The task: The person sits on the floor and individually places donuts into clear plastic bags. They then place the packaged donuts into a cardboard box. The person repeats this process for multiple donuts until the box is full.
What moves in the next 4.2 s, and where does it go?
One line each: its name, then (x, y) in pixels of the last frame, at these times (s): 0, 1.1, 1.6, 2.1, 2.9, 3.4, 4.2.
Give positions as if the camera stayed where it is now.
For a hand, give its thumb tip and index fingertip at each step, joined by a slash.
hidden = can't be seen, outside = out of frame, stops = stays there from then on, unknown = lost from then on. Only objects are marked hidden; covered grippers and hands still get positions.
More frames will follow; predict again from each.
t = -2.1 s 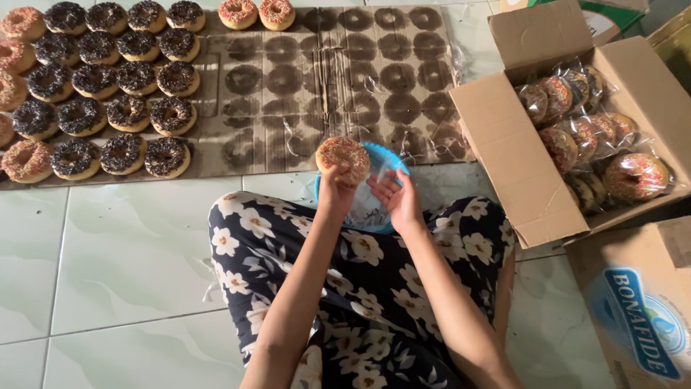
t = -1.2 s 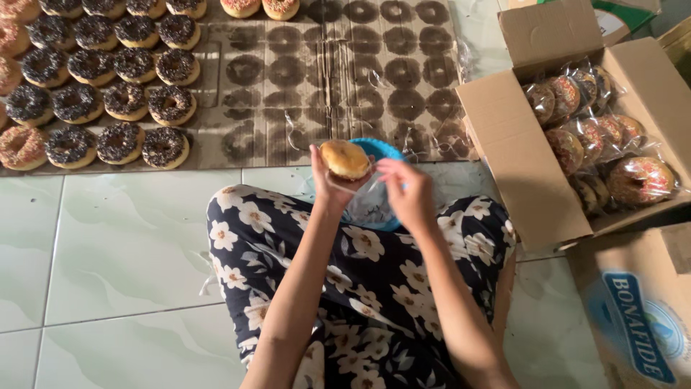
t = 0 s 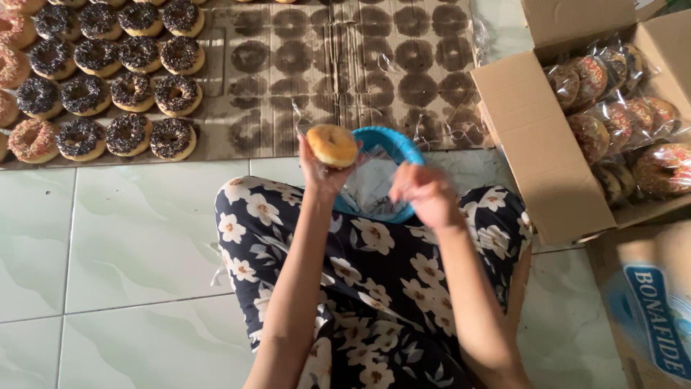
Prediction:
rainbow sprinkle donut: (331, 146) (392, 182) (386, 179) (384, 170) (386, 174) (368, 146) (648, 163)
clear plastic bag: (333, 150) (392, 175) (387, 173) (385, 168) (387, 171) (369, 141) (649, 159)
left hand: (300, 137)/(335, 128) (367, 153)/(373, 158) (357, 141)/(357, 148) (359, 139)/(355, 143) (350, 145)/(363, 142) (324, 139)/(339, 132) (360, 173)/(358, 160)
right hand: (400, 185)/(409, 193) (415, 154)/(420, 156) (419, 162)/(417, 155) (417, 158)/(411, 151) (440, 147)/(434, 144) (389, 174)/(384, 169) (649, 159)/(671, 145)

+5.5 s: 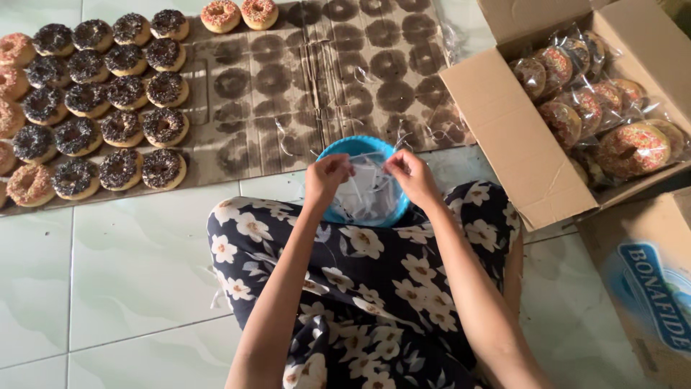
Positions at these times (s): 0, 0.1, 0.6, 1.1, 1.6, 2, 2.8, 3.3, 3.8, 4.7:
rainbow sprinkle donut: (220, 15) (220, 15) (220, 15) (220, 15) (220, 15) (220, 15) (220, 15) (220, 15) (220, 15) (250, 40)
rainbow sprinkle donut: (259, 13) (259, 13) (259, 13) (259, 13) (259, 13) (259, 13) (259, 13) (262, 18) (286, 100) (286, 100)
clear plastic bag: (366, 176) (365, 178) (360, 182) (358, 177) (358, 180) (354, 136) (257, 109) (253, 106) stops
left hand: (348, 162)/(349, 159) (343, 158)/(349, 161) (352, 170)/(355, 180) (349, 165)/(355, 172) (380, 187)/(383, 178) (339, 152)/(308, 122) (219, 102)/(235, 100) (219, 101)/(232, 101) stops
right hand: (390, 164)/(390, 162) (397, 162)/(397, 153) (345, 204)/(349, 187) (350, 195)/(361, 174) (357, 199)/(355, 180) (336, 158)/(333, 121) (268, 41)/(277, 22) (264, 41)/(279, 33) (242, 32)/(248, 14) (259, 65)/(261, 10)

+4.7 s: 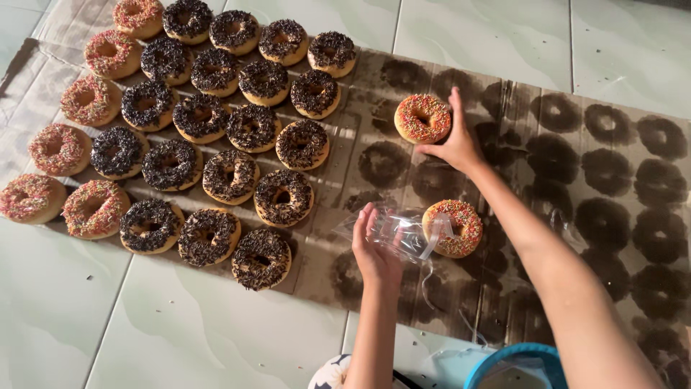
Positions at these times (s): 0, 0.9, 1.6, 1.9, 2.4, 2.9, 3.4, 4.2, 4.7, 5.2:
rainbow sprinkle donut: (422, 119) (548, 378) outside outside outside outside outside outside outside outside
clear plastic bag: (397, 233) (442, 305) outside outside outside outside outside outside outside outside
left hand: (359, 216)/(368, 204) (374, 273)/(395, 249) outside outside outside outside outside outside outside outside
right hand: (416, 149)/(457, 88) outside/(613, 327) outside outside outside outside outside outside outside outside

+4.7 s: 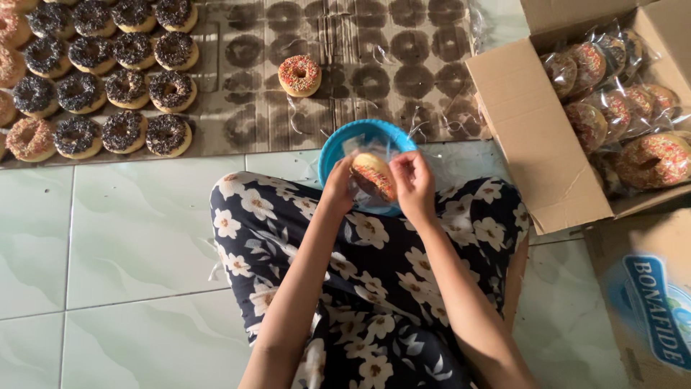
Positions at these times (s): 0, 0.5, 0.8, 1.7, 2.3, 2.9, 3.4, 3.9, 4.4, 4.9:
rainbow sprinkle donut: (374, 177) (383, 182) (377, 184) (376, 172) (383, 175) (573, 99) (610, 149) (606, 154) (623, 165) (623, 165)
clear plastic bag: (373, 175) (383, 171) (377, 172) (377, 172) (381, 174) (581, 95) (616, 144) (613, 146) (625, 162) (625, 162)
left hand: (351, 153)/(362, 154) (362, 155)/(371, 153) (356, 150)/(358, 150) (347, 147)/(346, 151) (363, 154)/(367, 145) (364, 153)/(355, 141) (352, 172)/(348, 163) (356, 162)/(349, 159) (352, 155)/(351, 152) (352, 149)/(352, 152)
right hand: (391, 162)/(394, 164) (411, 162)/(401, 163) (407, 164)/(398, 163) (406, 162)/(399, 156) (437, 145)/(423, 148) (562, 113)/(592, 103) (612, 152)/(626, 147) (637, 133)/(648, 132) (384, 155)/(397, 129) (357, 175)/(360, 161)

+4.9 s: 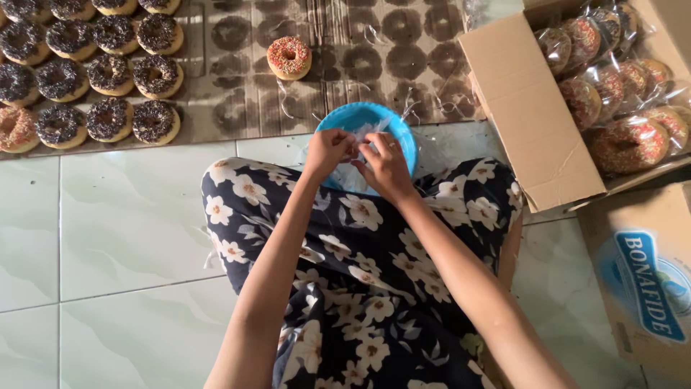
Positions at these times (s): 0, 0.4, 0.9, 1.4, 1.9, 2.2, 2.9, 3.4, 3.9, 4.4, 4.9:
rainbow sprinkle donut: (289, 58) (289, 58) (289, 58) (289, 58) (289, 58) (283, 58) (305, 82) (338, 110) (361, 138) (355, 136) (363, 126)
clear plastic bag: (360, 147) (366, 147) (421, 151) (367, 148) (277, 101) (254, 107) (245, 105) (289, 111) (350, 146) (360, 149) (369, 144)
left hand: (351, 137)/(351, 140) (352, 138)/(353, 138) (331, 136)/(316, 126) (345, 113)/(360, 108) (245, 84)/(254, 82) (211, 99)/(233, 100) (193, 104)/(231, 109) (258, 105)/(250, 97) (331, 128)/(306, 112) (351, 143)/(364, 132) (358, 145)/(354, 133)
right hand: (358, 164)/(361, 149) (353, 177)/(358, 164) (400, 146)/(397, 132) (329, 179)/(347, 121) (311, 120)/(313, 104) (299, 91)/(306, 37) (317, 90)/(347, 48) (341, 132)/(387, 74) (363, 163)/(405, 111) (366, 162)/(406, 120) (391, 141)/(388, 140)

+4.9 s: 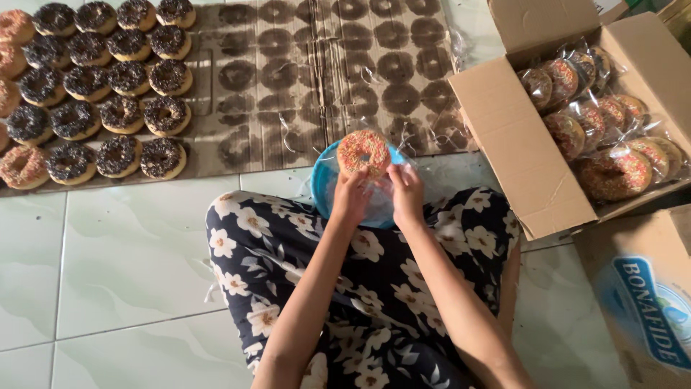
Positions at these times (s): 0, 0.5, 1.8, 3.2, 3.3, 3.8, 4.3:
rainbow sprinkle donut: (363, 155) (339, 154) (349, 171) (364, 186) (364, 186) (379, 187) (367, 190)
clear plastic bag: (369, 171) (342, 165) (350, 174) (366, 186) (366, 185) (378, 187) (369, 189)
left hand: (358, 172)/(355, 161) (303, 146)/(339, 139) (321, 160)/(352, 163) (339, 154)/(339, 160) (339, 155)/(338, 161) (343, 163)/(344, 168) (355, 169)/(360, 160)
right hand: (390, 167)/(386, 167) (351, 194)/(350, 186) (368, 181)/(372, 178) (395, 177)/(388, 166) (396, 176)/(387, 163) (406, 164)/(400, 170) (425, 153)/(415, 161)

